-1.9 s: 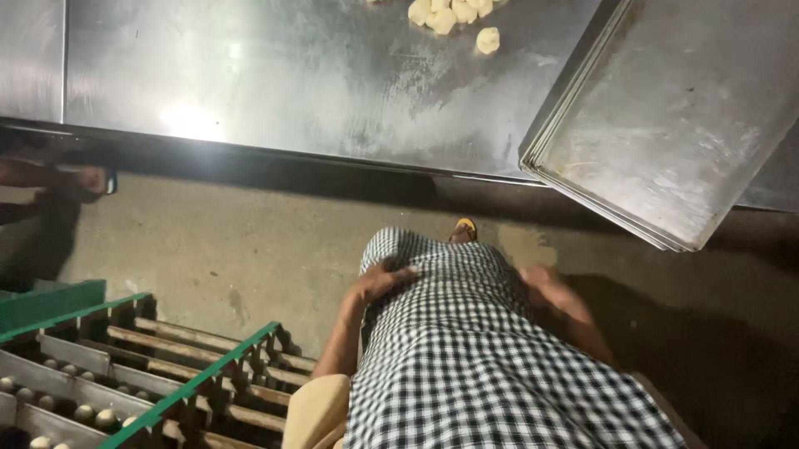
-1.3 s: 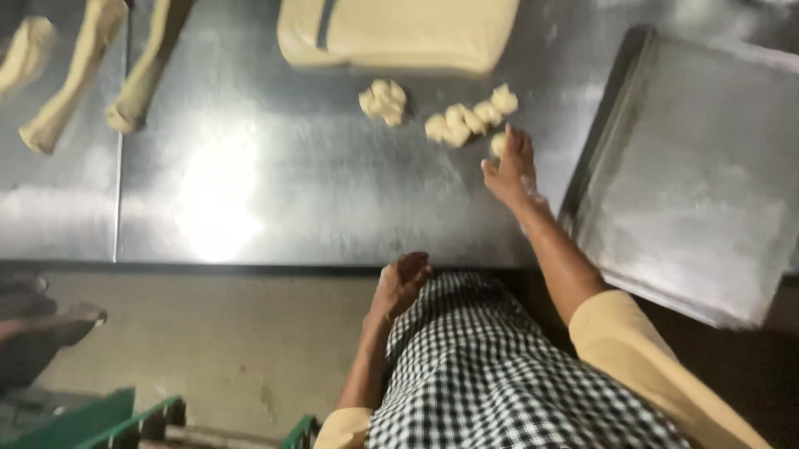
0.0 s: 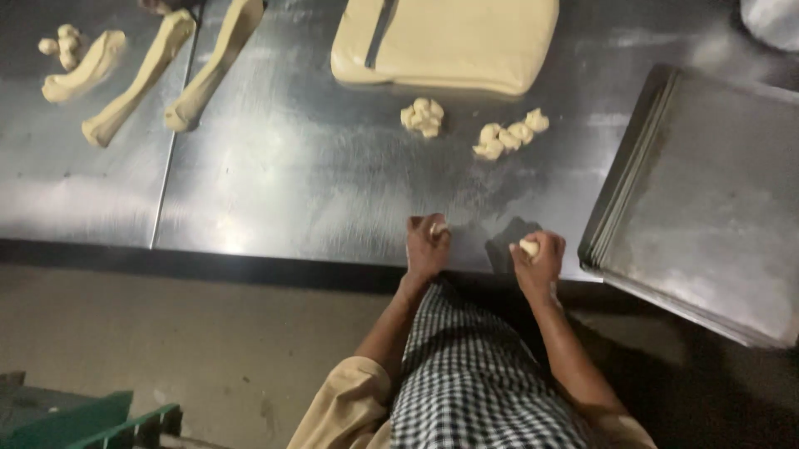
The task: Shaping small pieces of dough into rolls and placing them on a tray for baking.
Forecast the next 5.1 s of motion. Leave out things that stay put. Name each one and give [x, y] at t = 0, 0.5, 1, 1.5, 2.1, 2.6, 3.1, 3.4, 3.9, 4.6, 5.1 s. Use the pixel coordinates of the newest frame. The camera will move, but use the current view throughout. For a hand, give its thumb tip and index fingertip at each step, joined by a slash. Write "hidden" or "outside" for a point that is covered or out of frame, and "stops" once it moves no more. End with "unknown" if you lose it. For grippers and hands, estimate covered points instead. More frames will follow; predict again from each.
small dough piece: [529, 248] [508, 242] [484, 236] [511, 245] hidden hidden hidden hidden hidden hidden hidden
small dough piece: [438, 229] [460, 249] [459, 216] hidden hidden hidden hidden hidden hidden hidden hidden
left hand: [446, 236]/[436, 219] [460, 242]/[458, 237] [469, 207]/[464, 219] [413, 201]/[403, 200] [455, 196]/[441, 183] [474, 208]/[468, 201] [427, 201]/[421, 194] [456, 165]/[449, 160] [422, 225]/[420, 218] [453, 193]/[450, 186] [432, 190]/[431, 180]
right hand: [515, 245]/[528, 242] [500, 242]/[502, 245] [471, 230]/[472, 219] [499, 237]/[510, 235] [537, 207]/[546, 199] [520, 186]/[530, 187] [540, 216]/[548, 207] [535, 177]/[547, 170] [527, 235]/[533, 222] [524, 191]/[537, 184] [539, 198]/[548, 191]

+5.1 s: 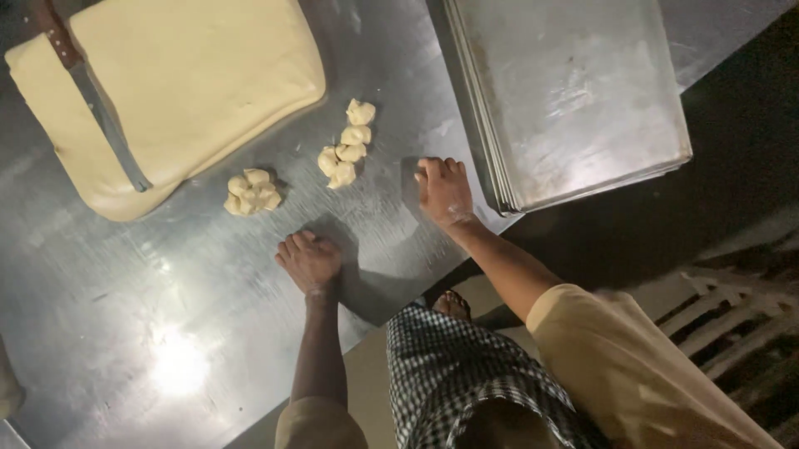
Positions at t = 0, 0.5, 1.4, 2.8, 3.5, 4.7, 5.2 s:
left hand: [322, 246]/[312, 238] [344, 263]/[336, 257] [342, 269]/[337, 261] [319, 193]/[314, 200] [326, 223]/[324, 231] [323, 216]/[317, 213] [337, 232]/[311, 216]
right hand: [419, 179]/[422, 168] [415, 200]/[418, 185] [420, 193]/[423, 180] [409, 159]/[412, 150] [411, 158]/[415, 151] [406, 162]/[414, 151] [414, 182]/[417, 148]

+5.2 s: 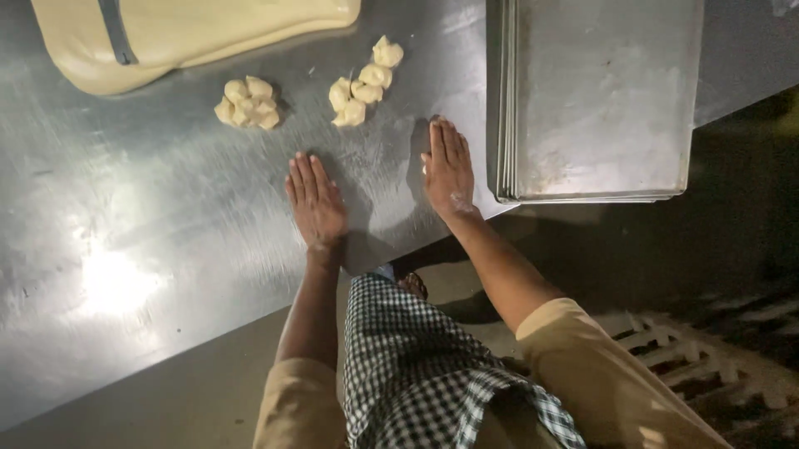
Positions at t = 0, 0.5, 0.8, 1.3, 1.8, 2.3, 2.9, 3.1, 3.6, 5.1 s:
small dough piece: hidden hidden hidden [452, 177] [652, 164] [667, 114] [594, 38] [598, 27] [598, 35] [598, 35]
small dough piece: hidden hidden hidden [344, 164] outside outside outside stops
left hand: [331, 177]/[309, 151] [327, 167]/[296, 146] [333, 172]/[305, 149] [363, 161]/[360, 133] outside outside [380, 187]/[353, 188] [348, 199]/[327, 198] [366, 135]/[333, 106] [360, 220]/[353, 214]
right hand: [423, 148]/[437, 113] [420, 149]/[437, 115] [423, 156]/[440, 125] [463, 175]/[465, 151] [663, 168]/[683, 140] [682, 116]/[700, 87] [601, 41]/[612, 15] [601, 32]/[613, 8] [490, 75]/[491, 36] [410, 207]/[405, 192]

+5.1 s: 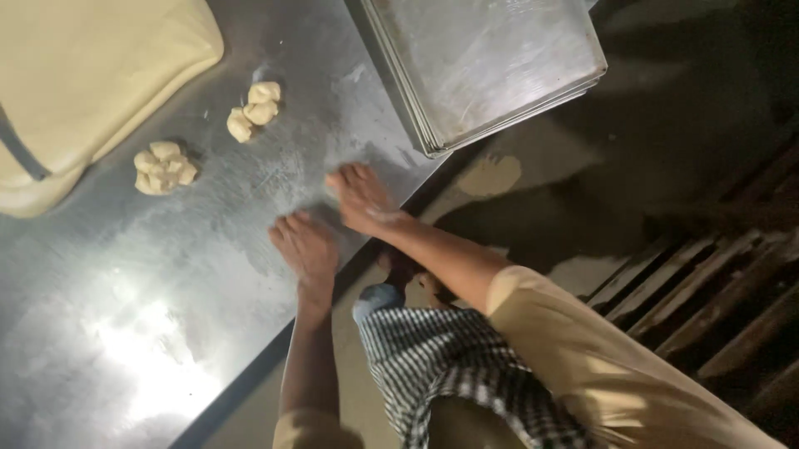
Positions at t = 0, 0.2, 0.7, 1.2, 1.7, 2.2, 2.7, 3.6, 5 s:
left hand: [313, 220]/[304, 218] [294, 256]/[282, 246] [274, 149]/[264, 147] [272, 230]/[264, 224] [259, 166]/[249, 161] [278, 232]/[268, 225] [273, 162]/[264, 161] [280, 166]/[272, 160] [279, 196]/[267, 195]
right hand: [352, 189]/[340, 176] [371, 174]/[364, 164] [315, 114]/[314, 88] [360, 158]/[356, 145] [323, 110]/[325, 87] [366, 154]/[358, 133] [331, 121]/[335, 100] [333, 116]/[336, 98] [349, 150]/[347, 137]

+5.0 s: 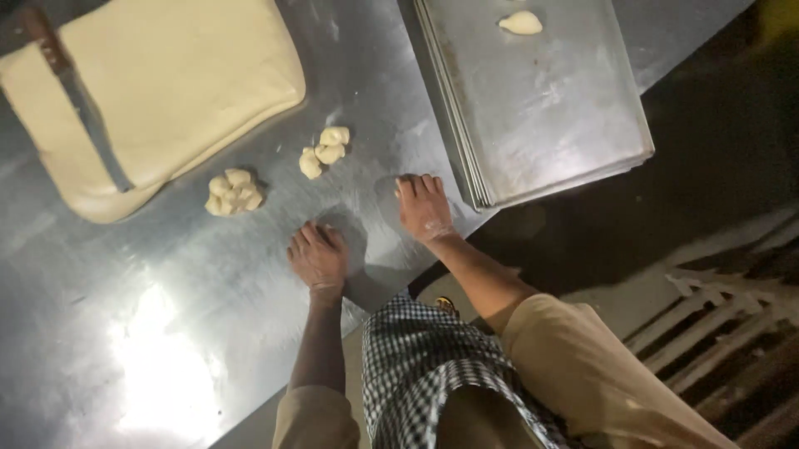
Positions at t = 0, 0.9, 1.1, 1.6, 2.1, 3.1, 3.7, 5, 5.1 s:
small dough piece: hidden hidden hidden hidden hidden [341, 219] [534, 52] [530, 69] [530, 69]
small dough piece: hidden hidden hidden hidden hidden [415, 208] [642, 140] [665, 97] [663, 100]
left hand: [327, 220]/[316, 218] [322, 210]/[315, 207] [322, 207]/[316, 212] [313, 194]/[303, 189] [324, 204]/[302, 193] [347, 228]/[352, 205] [558, 45]/[536, 26] [520, 27]/[506, 12] [525, 28]/[508, 11]
right hand: [398, 186]/[398, 174] [394, 166]/[398, 161] [390, 166]/[394, 159] [387, 159]/[386, 145] [387, 178]/[387, 158] [434, 210]/[419, 197] [675, 133]/[669, 118] [710, 83]/[709, 65] [704, 83]/[705, 63]

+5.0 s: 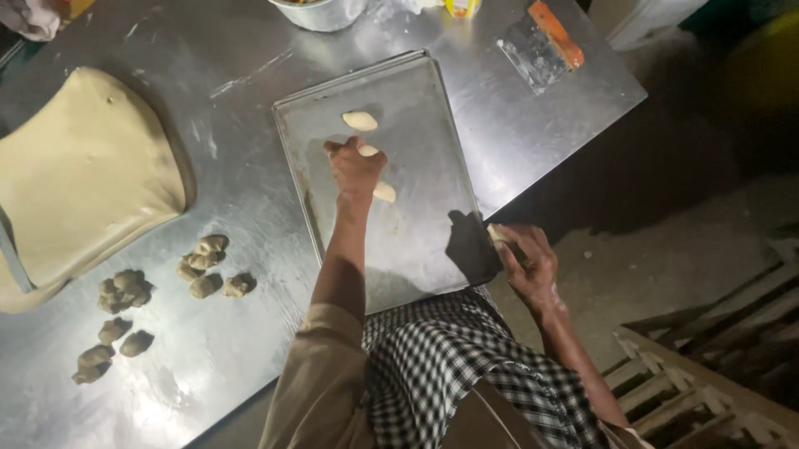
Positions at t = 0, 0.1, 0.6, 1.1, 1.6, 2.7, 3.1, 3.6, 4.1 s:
small dough piece: [496, 233] [492, 237] [455, 239] [410, 226] [395, 218] [411, 223] stops
left hand: [377, 155]/[362, 142] [379, 158]/[361, 144] [387, 189]/[379, 181] [353, 215]/[329, 201] [254, 315]/[239, 313] [193, 367]/[183, 353] [211, 310]/[203, 308] [204, 355]/[194, 351] [225, 321]/[216, 313]
right hand: [502, 244]/[501, 228] [495, 244]/[494, 228] [454, 256]/[449, 240] [405, 245]/[400, 227] [385, 236]/[378, 220] [274, 307]/[278, 300] [236, 287]/[243, 280] [275, 309]/[271, 298] [237, 299]/[233, 287]

